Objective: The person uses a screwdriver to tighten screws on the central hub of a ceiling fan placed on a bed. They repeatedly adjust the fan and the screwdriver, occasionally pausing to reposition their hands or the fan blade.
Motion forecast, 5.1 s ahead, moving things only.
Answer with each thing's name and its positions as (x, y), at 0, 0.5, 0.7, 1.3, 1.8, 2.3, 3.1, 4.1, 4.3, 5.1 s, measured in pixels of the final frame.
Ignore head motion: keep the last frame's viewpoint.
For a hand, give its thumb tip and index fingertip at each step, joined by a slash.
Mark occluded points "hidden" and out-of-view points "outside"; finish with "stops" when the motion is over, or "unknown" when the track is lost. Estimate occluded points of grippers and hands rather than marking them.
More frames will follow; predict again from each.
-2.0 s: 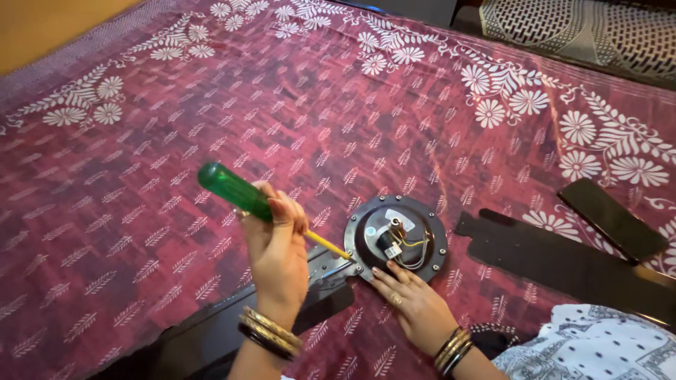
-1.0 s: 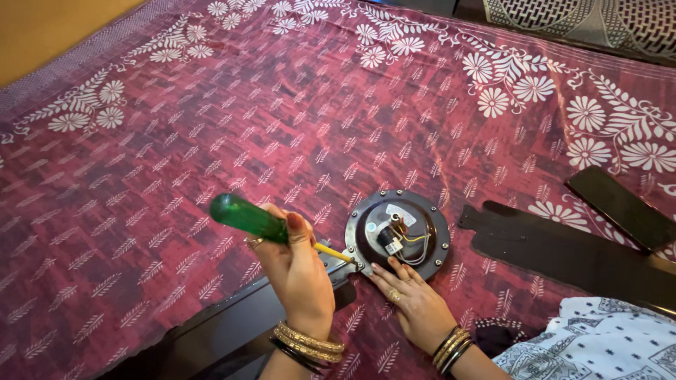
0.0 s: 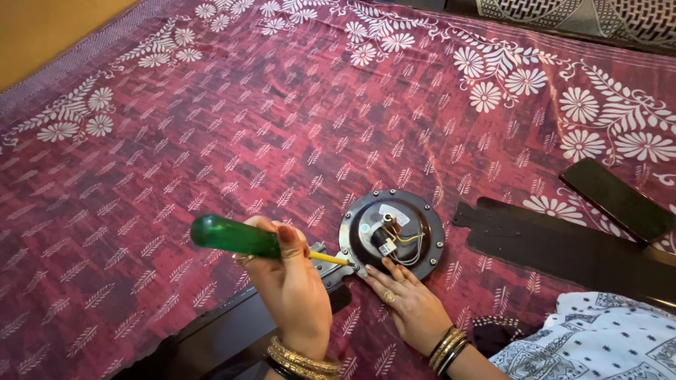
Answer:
screwdriver with green handle and yellow shaft: (271, 245) (276, 246) (276, 247) (282, 247) (284, 251) (284, 250) (344, 235) (335, 245) (326, 248) (394, 213)
left hand: (285, 227)/(273, 231) (290, 230)/(276, 232) (290, 229)/(277, 231) (297, 228)/(294, 238) (299, 234)/(291, 238) (299, 234)/(286, 233) (373, 242)/(363, 228) (356, 245)/(359, 236) (347, 250)/(327, 228) (369, 247)/(383, 238)
right hand: (396, 306)/(365, 273) (395, 305)/(364, 273) (394, 304)/(365, 272) (393, 303)/(364, 272) (392, 305)/(363, 272) (391, 304)/(364, 272) (395, 304)/(367, 271) (393, 308)/(369, 271) (387, 305)/(363, 269) (400, 234)/(348, 209)

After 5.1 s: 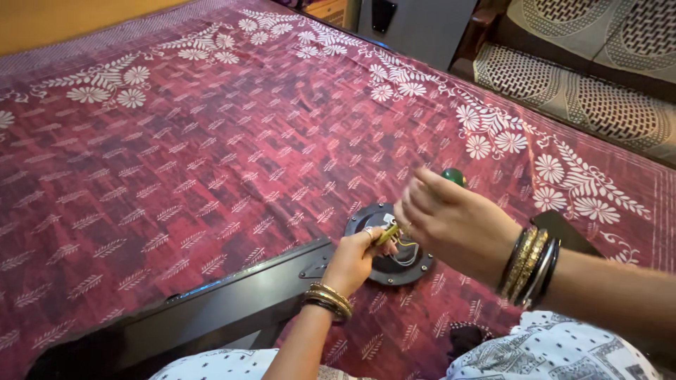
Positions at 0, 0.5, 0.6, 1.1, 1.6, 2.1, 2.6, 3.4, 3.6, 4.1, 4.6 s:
screwdriver with green handle and yellow shaft: (414, 209) (451, 240) (455, 241) (455, 242) (447, 233) (444, 232) (445, 227) (443, 225) (442, 226) (436, 226) (437, 226)
left hand: (380, 241)/(393, 235) (349, 283)/(337, 228) (348, 299)/(333, 232) (371, 302)/(342, 236) stops
right hand: (426, 218)/(389, 192) (461, 244)/(438, 242) (478, 244)/(450, 238) (507, 253)/(460, 241) (493, 235)/(454, 229) (477, 242)/(465, 228) (483, 226)/(454, 223) (482, 223)/(450, 219) (479, 226)/(454, 219) (480, 222)/(436, 221) (482, 219)/(438, 221)

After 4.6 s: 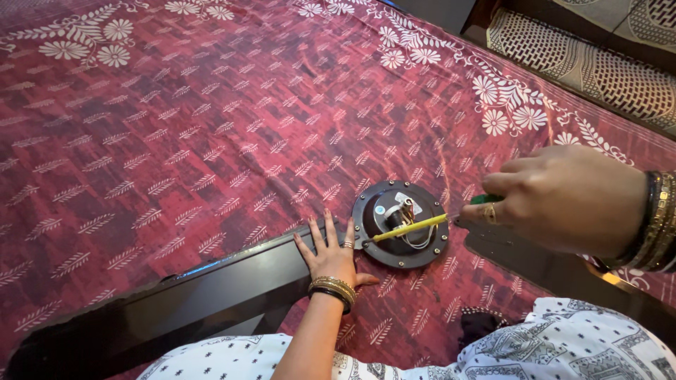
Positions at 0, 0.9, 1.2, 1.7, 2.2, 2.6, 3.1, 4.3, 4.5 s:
screwdriver with green handle and yellow shaft: (459, 213) (460, 210) (459, 207) (457, 206) (441, 203) (413, 194) (420, 193) (420, 315) (411, 313)
right hand: (513, 208)/(461, 208) (511, 210)/(475, 205) (505, 213)/(486, 203) (497, 194)/(464, 201) (463, 207)/(459, 200) (433, 190)/(425, 178) (422, 196)/(446, 177) (440, 331)/(448, 320) (433, 345)/(417, 320)

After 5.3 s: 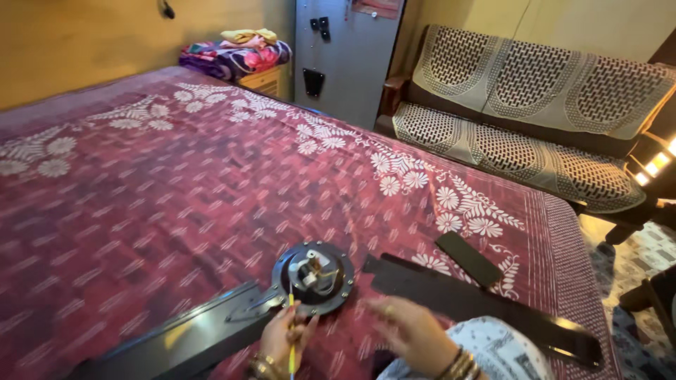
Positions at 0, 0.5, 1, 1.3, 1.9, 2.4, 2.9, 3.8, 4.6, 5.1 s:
screwdriver with green handle and yellow shaft: (293, 354) (277, 329) (276, 322) (275, 306) (275, 319) (282, 327) (288, 317) (283, 319) (296, 346) (369, 313)
black smartphone: (469, 260) (476, 260) (458, 254) (455, 247) (408, 263) (383, 268) (379, 266) (453, 252) (444, 249) (444, 249)
left hand: (288, 312)/(296, 303) (280, 312)/(283, 301) (276, 308)/(278, 300) (277, 295)/(278, 289) (275, 298)/(278, 288) (280, 294)/(283, 282) (288, 291)/(289, 280) (278, 287)/(282, 281) (268, 304)/(274, 309) (309, 295)/(321, 309)
right hand: (382, 334)/(369, 307) (476, 270)/(499, 252) (454, 254)/(472, 256) (454, 241)/(466, 248) (434, 247)/(393, 243) (407, 251)/(370, 248) (401, 247)/(367, 249) (452, 234)/(455, 235) outside (375, 325)/(371, 306)

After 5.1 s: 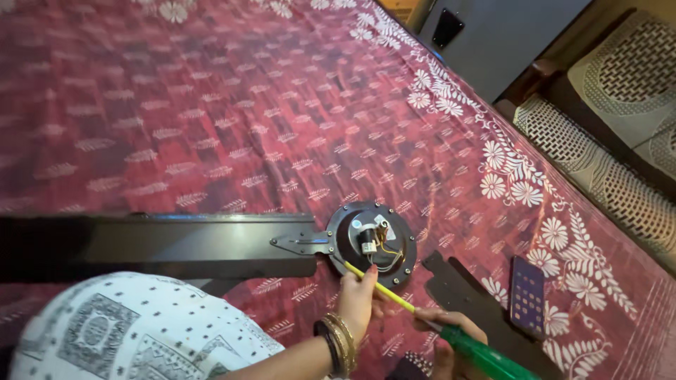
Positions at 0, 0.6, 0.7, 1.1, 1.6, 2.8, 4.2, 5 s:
screwdriver with green handle and yellow shaft: (433, 322) (437, 302) (441, 300) (443, 301) (444, 291) hidden (371, 226) (300, 211)
left hand: (373, 265)/(377, 283) (385, 257)/(381, 270) (388, 257)/(380, 270) (390, 258)/(384, 270) (384, 253)/(383, 266) (448, 117)/(450, 117) (395, 176)/(383, 243) (334, 183)/(326, 200)
right hand: (441, 343)/(443, 319) (461, 310)/(448, 308) (457, 306)/(446, 305) (446, 301)/(439, 301) (484, 259)/(484, 258) (351, 207)/(355, 197) (365, 254)/(367, 243) (356, 303)/(353, 271)

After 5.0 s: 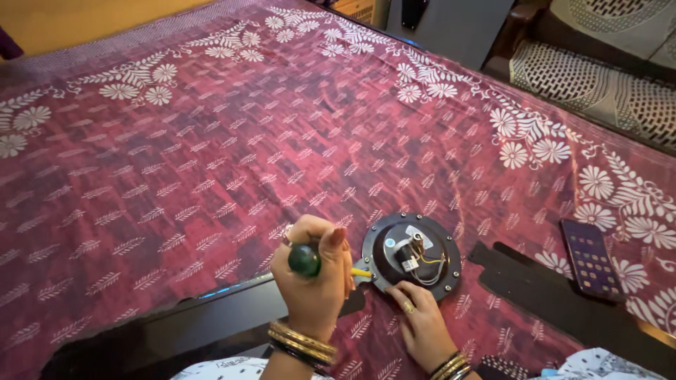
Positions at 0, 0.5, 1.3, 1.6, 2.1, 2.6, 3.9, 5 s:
screwdriver with green handle and yellow shaft: (315, 264) (325, 249) (364, 248) (362, 245) (364, 244) (365, 246) (376, 237) (400, 228)
left hand: (337, 228)/(336, 244) (339, 223)/(316, 218) (383, 240)/(352, 209) (379, 237)/(350, 208) (384, 236)/(353, 209) (385, 237)/(357, 210) (422, 210)/(399, 217) (454, 213)/(431, 245)
right hand: (402, 318)/(389, 288) (405, 323)/(391, 289) (406, 331)/(391, 290) (406, 330)/(391, 289) (405, 329)/(391, 288) (405, 329)/(391, 288) (356, 264)/(348, 249) (374, 269)/(374, 260)

